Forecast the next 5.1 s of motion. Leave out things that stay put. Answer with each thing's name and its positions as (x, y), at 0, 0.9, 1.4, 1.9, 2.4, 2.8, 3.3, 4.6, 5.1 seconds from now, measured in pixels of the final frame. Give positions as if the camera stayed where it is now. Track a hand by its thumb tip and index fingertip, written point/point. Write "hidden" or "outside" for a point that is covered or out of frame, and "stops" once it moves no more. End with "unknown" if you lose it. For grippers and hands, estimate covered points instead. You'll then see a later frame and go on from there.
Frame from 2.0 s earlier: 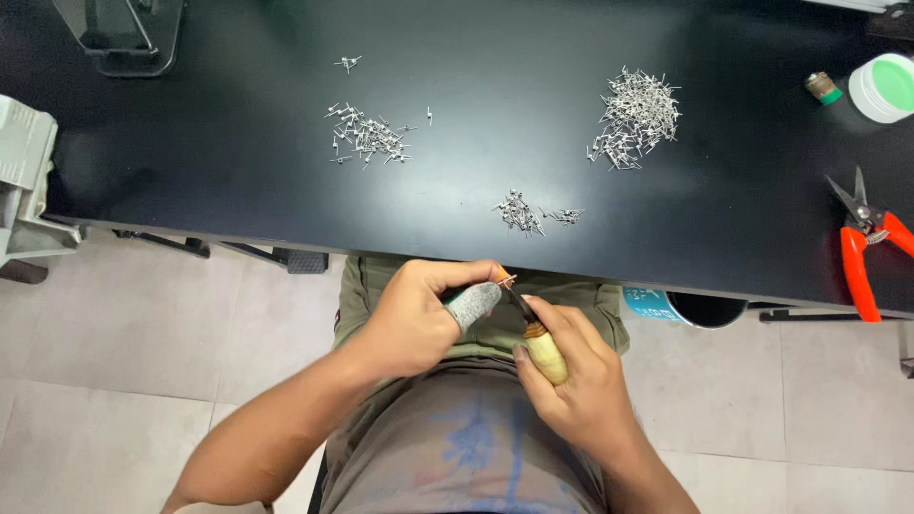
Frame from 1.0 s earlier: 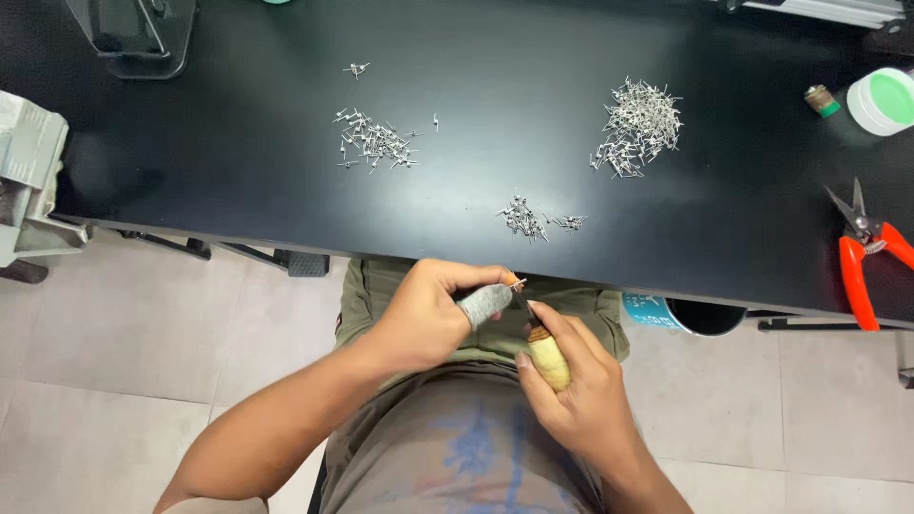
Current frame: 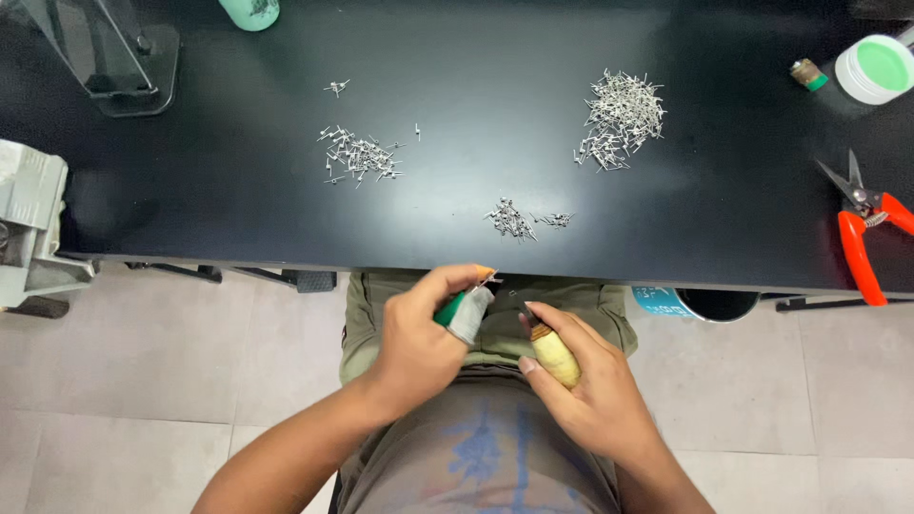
hand tool with cream handle and dark metal tip: (548, 346) (538, 352) (546, 349) (552, 395) (547, 399) (560, 389) (639, 221) (609, 324) (538, 344)
green-handled pin holder: (453, 307) (478, 332) (471, 366) (459, 421) (459, 414) (456, 410) hidden hidden (453, 304)
small silver metal pin: (493, 280) (497, 296) (487, 347) (470, 433) (470, 425) (465, 417) hidden hidden hidden
left hand: (481, 298)/(487, 276) (492, 294)/(495, 301) (480, 325)/(483, 314) (451, 437)/(450, 436) (446, 420)/(446, 427) (444, 403)/(437, 421) (360, 174)/(351, 151) (512, 339)/(543, 320) (488, 299)/(497, 280)
right hand: (526, 361)/(528, 307) (518, 364)/(518, 313) (546, 354)/(531, 308) (548, 410)/(520, 395) (533, 415)/(515, 392) (549, 406)/(533, 382) (596, 238)/(625, 185) (550, 325)/(576, 305) (512, 357)/(521, 300)

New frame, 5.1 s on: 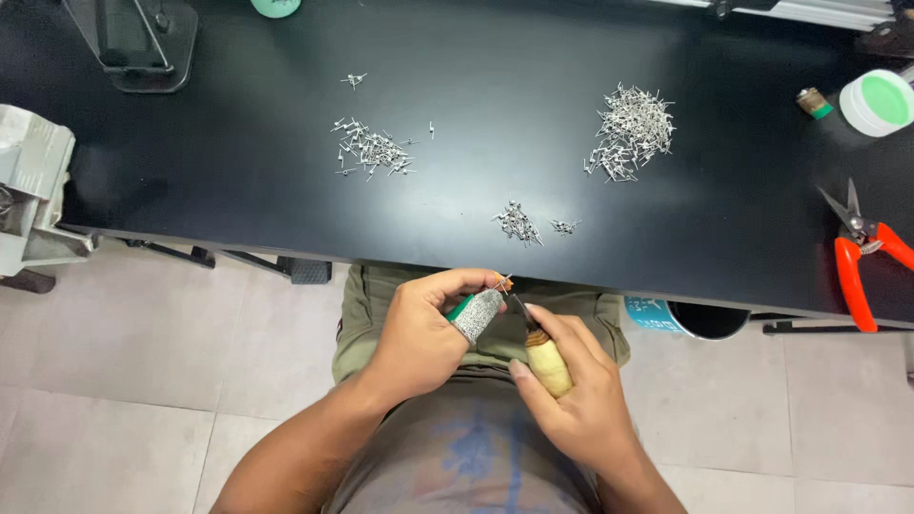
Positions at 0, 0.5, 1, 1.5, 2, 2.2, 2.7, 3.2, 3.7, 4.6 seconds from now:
green-handled pin holder: (461, 307) (463, 313) (460, 308) (456, 303) (460, 306) (461, 307) (464, 310) (460, 311) (462, 316) (465, 325)
small silver metal pin: (506, 280) (511, 288) (506, 284) (505, 284) (505, 289) (507, 289) (508, 293) (500, 286) (504, 293) (495, 302)
left hand: (496, 305)/(506, 286) (502, 309)/(511, 291) (470, 310)/(503, 285) (484, 301)/(502, 294) (475, 302)/(501, 283) (491, 305)/(509, 293) (489, 309)/(509, 299) (485, 311)/(498, 286) (457, 333)/(497, 304) (486, 319)/(489, 294)

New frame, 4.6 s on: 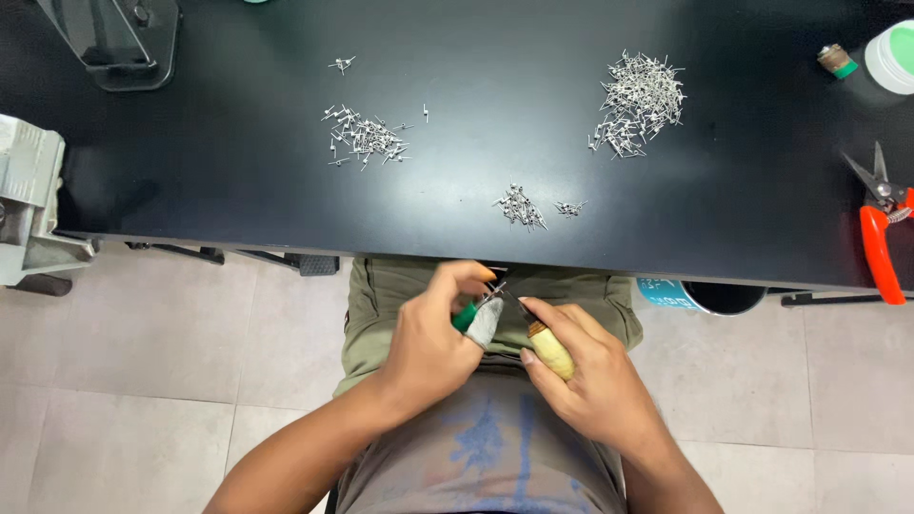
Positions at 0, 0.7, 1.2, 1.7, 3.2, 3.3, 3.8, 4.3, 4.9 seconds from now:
hand tool with cream handle and dark metal tip: (546, 343) (544, 341) (565, 394) (555, 396) (588, 163) (596, 158) (638, 257) (620, 278) (556, 323)
green-handled pin holder: (467, 314) (462, 363) (456, 421) (462, 414) (463, 262) (468, 262) (529, 278) (498, 278) (468, 279)
small silver metal pin: (497, 288) (484, 352) (467, 429) (472, 425) hidden hidden hidden hidden hidden
left hand: (489, 307)/(490, 281) (485, 304)/(489, 291) (449, 427)/(441, 433) (450, 420)/(443, 426) (483, 256)/(508, 220) (487, 257)/(511, 221) (522, 277)/(552, 271) (503, 280)/(548, 277) (511, 272)/(522, 249)
right hand: (527, 353)/(523, 300) (539, 346)/(530, 298) (552, 410)/(532, 391) (539, 404)/(516, 388) (550, 195)/(560, 153) (560, 192)/(570, 156) (570, 265)/(607, 227) (555, 286)/(584, 254) (526, 334)/(538, 278)

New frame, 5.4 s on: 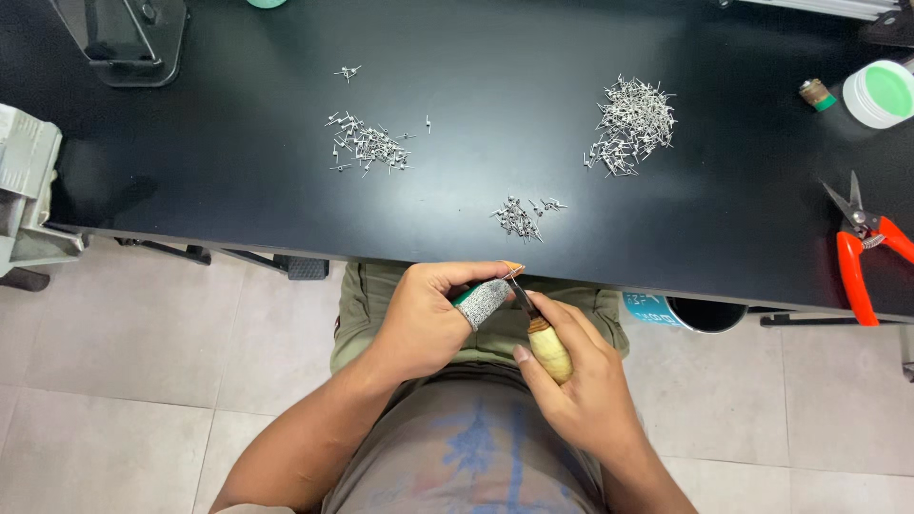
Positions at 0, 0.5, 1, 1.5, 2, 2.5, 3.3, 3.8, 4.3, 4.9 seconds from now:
green-handled pin holder: (464, 296) hidden hidden hidden (455, 292) (460, 296) (466, 304) (463, 321) (460, 312) (462, 310)
small silver metal pin: (513, 274) (510, 274) (507, 268) (508, 283) (501, 270) (509, 276) (503, 287) (499, 293) stops
left hand: (508, 292)/(519, 271) (485, 297)/(509, 271) (490, 280)/(498, 272) (497, 295)/(508, 295) (470, 300)/(504, 277) (442, 315)/(497, 279) (494, 286)/(500, 277) (470, 305)/(497, 300) (501, 314)/(511, 298) (499, 313)/(508, 295)
right hand: (522, 349)/(528, 295) (518, 351)/(525, 298) (513, 351)/(519, 298) (520, 355)/(525, 303) (521, 357)/(523, 302) (522, 355)/(522, 300) (524, 358)/(528, 302) (530, 367)/(531, 312) (520, 366)/(521, 314) (520, 364)/(523, 313)

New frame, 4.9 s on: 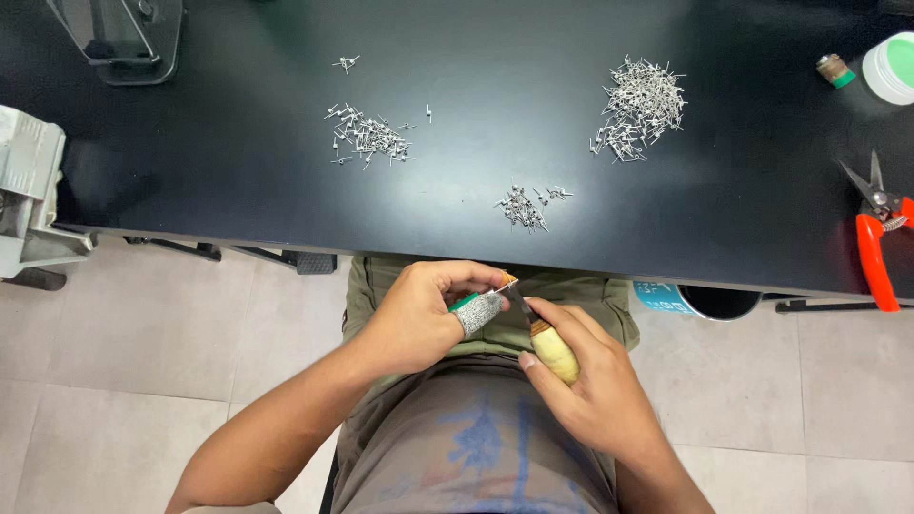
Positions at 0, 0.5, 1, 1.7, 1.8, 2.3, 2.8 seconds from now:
green-handled pin holder: (466, 301) (457, 293) (464, 302) hidden hidden hidden (484, 323)
left hand: (504, 304)/(512, 286) (495, 293)/(508, 280) (505, 302)/(515, 286) (460, 321)/(503, 296) (460, 323)/(504, 296) (456, 323)/(497, 294) (501, 277)/(505, 284)

